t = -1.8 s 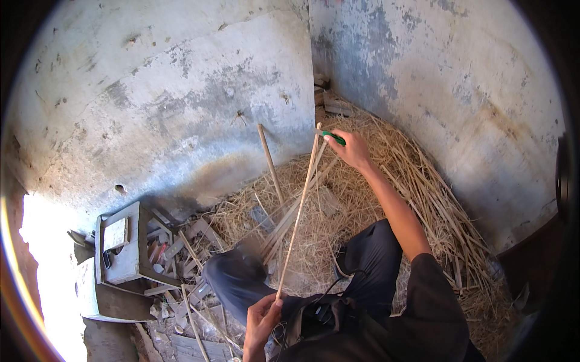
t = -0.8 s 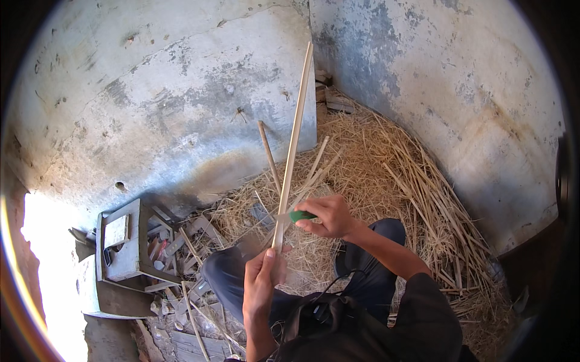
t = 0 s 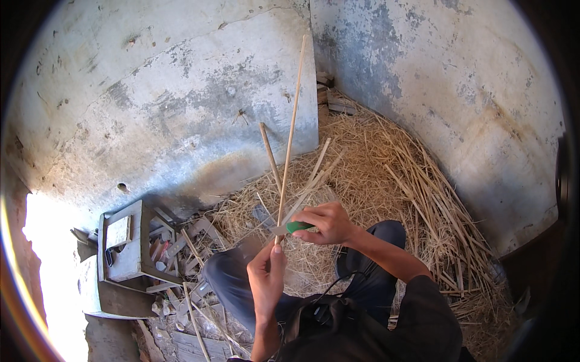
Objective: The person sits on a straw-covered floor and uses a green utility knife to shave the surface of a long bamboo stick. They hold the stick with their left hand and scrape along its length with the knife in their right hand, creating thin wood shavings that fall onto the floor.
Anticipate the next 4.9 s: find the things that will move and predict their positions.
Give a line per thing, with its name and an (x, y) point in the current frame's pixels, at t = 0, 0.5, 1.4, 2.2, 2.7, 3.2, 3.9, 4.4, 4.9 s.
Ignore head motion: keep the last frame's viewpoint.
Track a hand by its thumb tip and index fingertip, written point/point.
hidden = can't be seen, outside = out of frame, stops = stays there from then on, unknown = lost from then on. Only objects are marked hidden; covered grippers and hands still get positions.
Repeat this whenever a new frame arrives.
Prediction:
long bamboo stick: (291, 140) (291, 140) (292, 161) (295, 148) (299, 153) (321, 179) (303, 151) (294, 148) (296, 153)
green utility knife: (294, 227) (294, 227) (307, 201) (305, 208) (308, 209) (341, 154) (302, 221) (297, 224) (297, 223)
left hand: (277, 247)/(281, 237) (279, 248)/(281, 237) (272, 264)/(278, 257) (285, 236)/(291, 225) (287, 250)/(289, 239) (294, 274)/(300, 264) (284, 255)/(296, 249) (281, 247)/(291, 246) (281, 251)/(290, 252)
right hand: (293, 235)/(295, 221) (293, 236)/(295, 220) (304, 208)/(308, 196) (301, 214)/(304, 203) (304, 215)/(309, 203) (337, 158)/(339, 156) (298, 229)/(303, 216) stops

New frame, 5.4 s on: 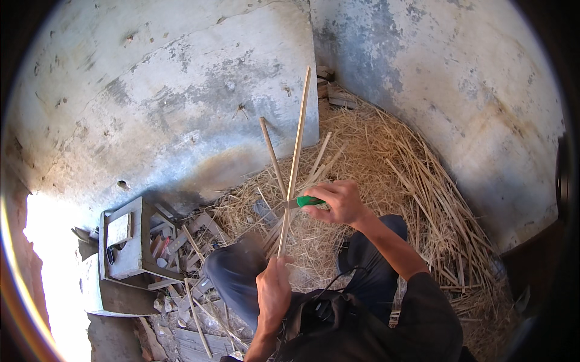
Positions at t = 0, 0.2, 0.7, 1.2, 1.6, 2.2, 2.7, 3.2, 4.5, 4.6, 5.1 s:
long bamboo stick: (295, 163) (295, 166) (300, 175) (300, 197) (283, 218) (291, 162) (383, 183) (405, 194) (296, 152) (312, 154) (298, 139)
green utility knife: (305, 201) (304, 202) (317, 176) (330, 138) (360, 102) (332, 125) (358, 143) (363, 146) (334, 152) (328, 167) (311, 189)
left hand: (281, 261)/(288, 261) (279, 262)/(286, 262) (279, 267)/(290, 271) (277, 288)/(284, 290) (264, 295)/(274, 296) (289, 263)/(290, 265) (361, 274)/(340, 258) (370, 265)/(359, 250) (287, 216)/(294, 232) (295, 221)/(304, 235) (290, 232)/(300, 237)
right hand: (303, 209)/(307, 197) (302, 210)/(307, 198) (308, 187)/(312, 178) (324, 145)/(329, 143) (353, 101)/(359, 106) (331, 128)/(329, 128) (354, 133)/(347, 140) (358, 134)/(351, 140) (329, 157)/(314, 156) (310, 178)/(298, 178) (308, 195)/(307, 185)

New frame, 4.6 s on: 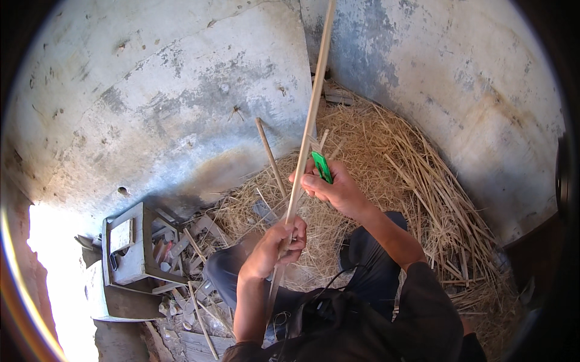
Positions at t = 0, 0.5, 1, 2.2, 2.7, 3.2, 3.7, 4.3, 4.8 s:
long bamboo stick: (304, 154) (290, 140) (277, 131) (294, 144) (283, 129) (280, 126) (288, 138) (292, 128) (299, 126)
green utility knife: (321, 166) (305, 189) (288, 216) (319, 160) (287, 218) (288, 215) (309, 165) (300, 219) (300, 218)
left hand: (289, 221)/(300, 234) (286, 232)/(296, 237) (282, 230)/(282, 230) (286, 244)/(285, 244) (281, 236)/(279, 235) (278, 238)/(275, 226) (280, 253)/(280, 243) (285, 244)/(277, 230) (290, 244)/(280, 230)
right hand: (302, 177)/(291, 178) (302, 195)/(301, 184) (287, 226)/(292, 209) (314, 165)/(319, 157) (284, 227)/(291, 212) (286, 224)/(293, 208) (307, 174)/(316, 167) (296, 228)/(298, 212) (296, 230)/(301, 211)

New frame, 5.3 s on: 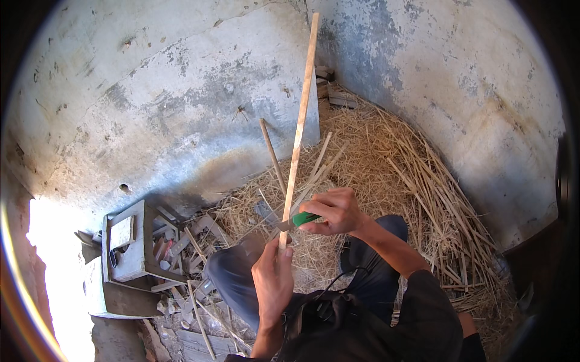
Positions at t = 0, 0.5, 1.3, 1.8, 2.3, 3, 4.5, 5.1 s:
long bamboo stick: (299, 136) (304, 150) (304, 147) (306, 162) (300, 192) (268, 208) (293, 162) (291, 167)
green utility knife: (301, 219) (321, 181) (319, 191) (326, 174) (325, 138) (340, 128) (298, 218) (298, 214)
left hand: (288, 249)/(284, 238) (291, 266)/(287, 256) (294, 229)/(289, 214) (290, 255)/(287, 243) (287, 268)/(290, 259) (262, 261)/(276, 259) (282, 244)/(289, 236) (281, 250)/(287, 242)
right hand: (298, 228)/(305, 212) (316, 188)/(321, 176) (313, 199)/(320, 187) (319, 182)/(324, 170) (320, 144)/(324, 143) (336, 129)/(344, 130) (296, 226)/(300, 214) (297, 224)/(302, 211)

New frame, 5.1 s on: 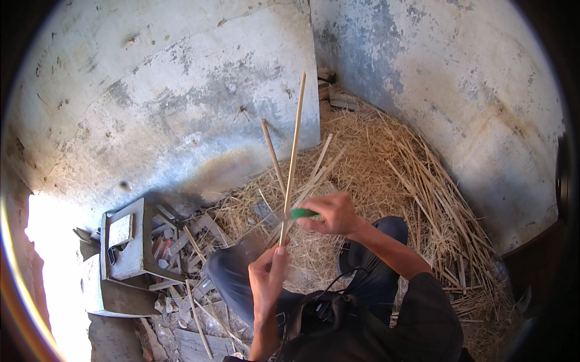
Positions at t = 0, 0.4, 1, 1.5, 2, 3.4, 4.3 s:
long bamboo stick: (293, 167) (294, 184) (298, 212) (306, 236) (290, 175) (300, 170) (324, 200)
green utility knife: (299, 214) (312, 189) (327, 159) (352, 133) (304, 218) (345, 186) (354, 175)
left hand: (281, 249)/(287, 242) (281, 263)/(289, 256) (280, 292)/(288, 288) (277, 311)/(285, 309) (276, 263)/(276, 256) (284, 265)/(278, 256) (293, 270)/(285, 260)
right hand: (297, 224)/(302, 211) (308, 196)/(312, 183) (324, 162)/(325, 160) (347, 135)/(351, 136) (299, 228)/(301, 216) (341, 193)/(336, 194) (347, 183)/(331, 183)

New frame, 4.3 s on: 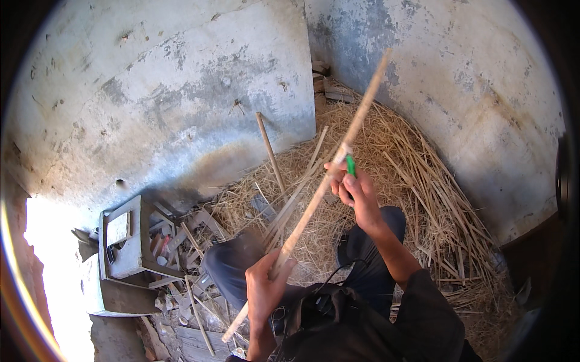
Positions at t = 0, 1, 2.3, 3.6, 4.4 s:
long bamboo stick: (322, 190) (321, 133) (313, 139) (312, 140) (328, 183)
green utility knife: (351, 165) (315, 223) (309, 230) (308, 232) (362, 159)
left hand: (292, 262)/(283, 252) (294, 254)/(296, 243) (287, 259)/(300, 251) (285, 260)/(297, 254) (290, 275)/(282, 261)
right hand: (344, 173)/(328, 173) (310, 230)/(313, 211) (307, 237)/(309, 222) (307, 241)/(307, 225) (353, 164)/(354, 157)

